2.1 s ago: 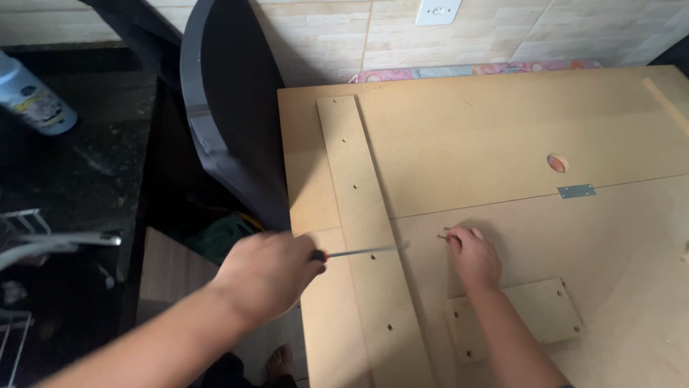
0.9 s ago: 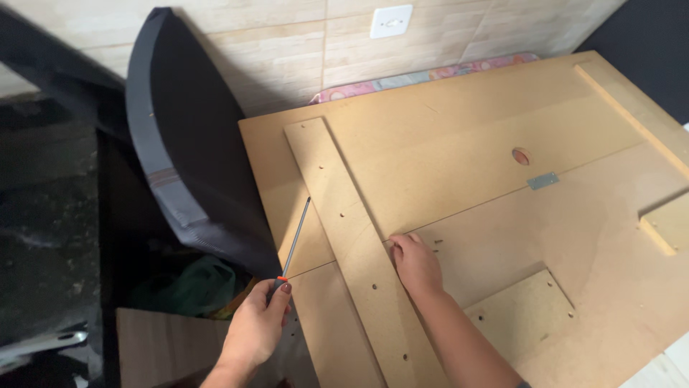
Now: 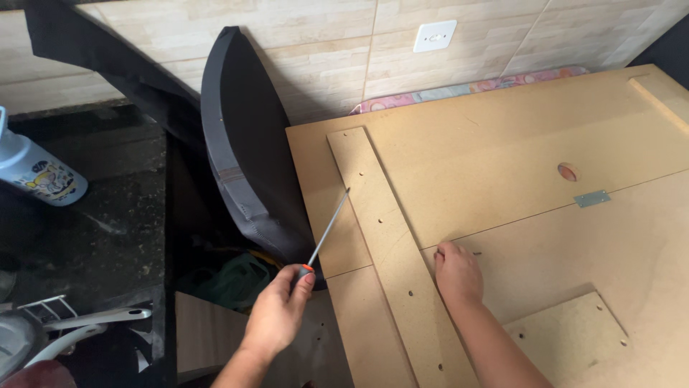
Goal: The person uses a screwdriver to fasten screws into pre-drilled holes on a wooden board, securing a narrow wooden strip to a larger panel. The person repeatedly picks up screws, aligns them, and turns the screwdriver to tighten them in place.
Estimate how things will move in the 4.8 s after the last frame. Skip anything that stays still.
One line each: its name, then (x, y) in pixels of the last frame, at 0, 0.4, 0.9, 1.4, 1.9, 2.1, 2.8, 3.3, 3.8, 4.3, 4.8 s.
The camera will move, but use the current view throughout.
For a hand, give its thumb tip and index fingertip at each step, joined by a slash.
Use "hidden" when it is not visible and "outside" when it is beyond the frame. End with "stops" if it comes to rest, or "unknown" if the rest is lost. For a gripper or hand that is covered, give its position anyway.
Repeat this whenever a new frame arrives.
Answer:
screwdriver with black and orange handle: (312, 260) (308, 264) (310, 265) (306, 259) (298, 258) (295, 258) (290, 254) (360, 174) (359, 146) (371, 170) (379, 179)
small dark metal screw: (437, 252) (412, 238) (380, 221) (379, 223) (381, 226) (381, 225) (374, 226) (380, 227) (385, 230) (378, 229) (378, 230)
left hand: (310, 274)/(307, 272) (309, 280)/(308, 278) (311, 280)/(307, 280) (307, 274)/(307, 273) (301, 273)/(301, 273) (298, 274)/(298, 274) (282, 268)/(293, 264) (347, 194)/(352, 186) (357, 141)/(344, 120) (381, 162)/(370, 138) (388, 175)/(376, 155)
right hand: (438, 254)/(441, 250) (424, 244)/(425, 243) (385, 218)/(384, 218) (382, 221)/(380, 220) (385, 226)/(383, 223) (387, 224)/(387, 221) (382, 225)/(379, 221) (383, 224)/(383, 219) (385, 226)/(391, 219) (380, 229)/(388, 218) (379, 229)/(386, 219)

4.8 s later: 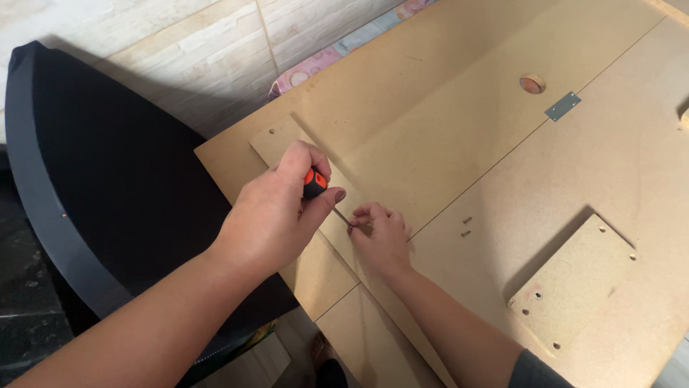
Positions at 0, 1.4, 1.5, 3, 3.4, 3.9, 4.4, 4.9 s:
screwdriver with black and orange handle: (332, 206) (354, 197) (348, 205) (331, 214) (338, 213) (333, 209) (314, 208) (326, 214)
left hand: (342, 196)/(317, 174) (357, 191)/(370, 156) (353, 199)/(358, 169) (328, 207)/(317, 188) (313, 203)/(310, 199) (315, 204)/(309, 197) (327, 197)/(299, 208) (294, 204)/(315, 204)
right hand: (352, 230)/(356, 215) (353, 252)/(365, 224) (353, 252)/(364, 224) (347, 275)/(365, 235) stops

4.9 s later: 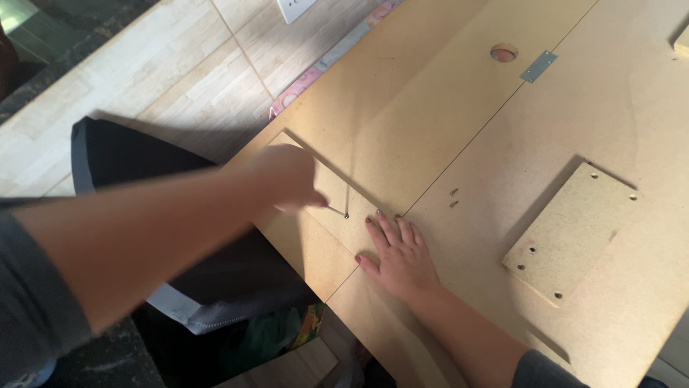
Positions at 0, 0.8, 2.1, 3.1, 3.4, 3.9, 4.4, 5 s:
screwdriver with black and orange handle: (325, 205) (312, 201) (317, 207) (327, 209) (339, 217) (331, 211) (314, 199) (337, 210)
left hand: (294, 201)/(314, 198) (326, 194)/(306, 205) (331, 206)/(307, 204) (298, 214)/(291, 212) (311, 224)/(309, 222) (310, 212)/(300, 205) (313, 203)/(309, 205) (299, 214)/(301, 213)
right hand: (361, 257)/(372, 219) (362, 258)/(373, 219) (362, 258)/(372, 220) (361, 260)/(372, 219) (361, 259)/(370, 220) (362, 257)/(371, 218) (362, 258)/(371, 218) (406, 244)/(409, 219)

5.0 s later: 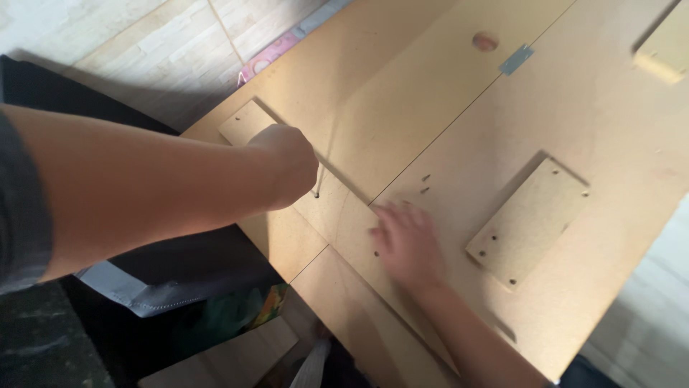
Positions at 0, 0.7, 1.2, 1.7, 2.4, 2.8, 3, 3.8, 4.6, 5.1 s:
screwdriver with black and orange handle: (311, 190) (225, 137) (220, 102) (181, 85) (187, 89) (212, 103) (221, 105) (235, 112) (248, 108) (254, 105)
small dark metal screw: (424, 191) (436, 197) (370, 174) (288, 149) (288, 149) (289, 152) (291, 153) (288, 151) (242, 129) (250, 137)
left hand: (270, 190)/(272, 189) (221, 148)/(218, 138) (208, 118)/(201, 92) (182, 77)/(162, 63) (194, 79)/(176, 65) (223, 86)/(203, 80) (230, 92)/(211, 84) (243, 105)/(226, 92) (265, 106)/(243, 85) (260, 97)/(254, 68)
right hand: (375, 231)/(381, 208) (443, 200)/(441, 195) (382, 176)/(381, 170) (303, 150)/(307, 148) (299, 153)/(301, 150) (300, 161)/(302, 154) (301, 162)/(303, 155) (299, 160)/(301, 155) (300, 202)/(304, 167) (301, 217)/(302, 176)

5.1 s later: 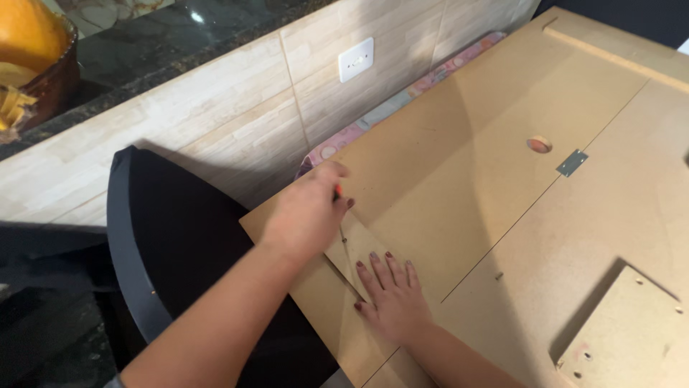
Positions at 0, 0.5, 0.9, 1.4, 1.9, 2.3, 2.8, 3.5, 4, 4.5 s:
screwdriver with black and orange handle: (340, 207) (325, 226) (337, 234) (313, 224) (341, 210) (337, 218) (333, 227) (331, 227) (333, 225) (314, 222)
left hand: (348, 202)/(342, 176) (319, 229)/(320, 208) (319, 222)/(320, 219) (313, 213)/(301, 213) (358, 188)/(342, 178) (343, 206)/(347, 173) (321, 209)/(316, 207) (307, 226)/(320, 219) (313, 217)/(315, 211) (323, 206)/(303, 212)

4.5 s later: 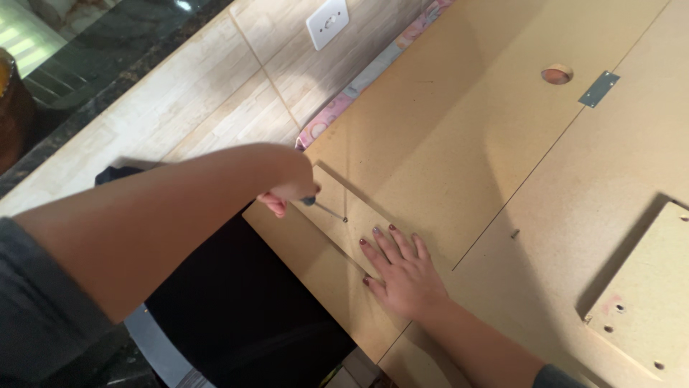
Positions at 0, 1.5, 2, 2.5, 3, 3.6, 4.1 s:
screwdriver with black and orange handle: (310, 200) (334, 219) (329, 215) (324, 211) (320, 207) (322, 194) (333, 180)
small dark metal screw: (515, 234) (515, 234) (515, 234) (515, 234) (515, 234) (512, 233) (417, 202)
left hand: (317, 183)/(298, 192) (335, 188)/(329, 167) (330, 149)/(310, 135) (324, 203)/(324, 198) (292, 205)/(293, 204) (338, 175)/(316, 163) (339, 188)/(344, 145)
right hand: (367, 279)/(364, 239) (370, 249)/(370, 225) (351, 218)/(354, 217) (380, 252)/(386, 222) (530, 252)/(534, 231) (513, 230)/(517, 228) (418, 201)/(427, 194)

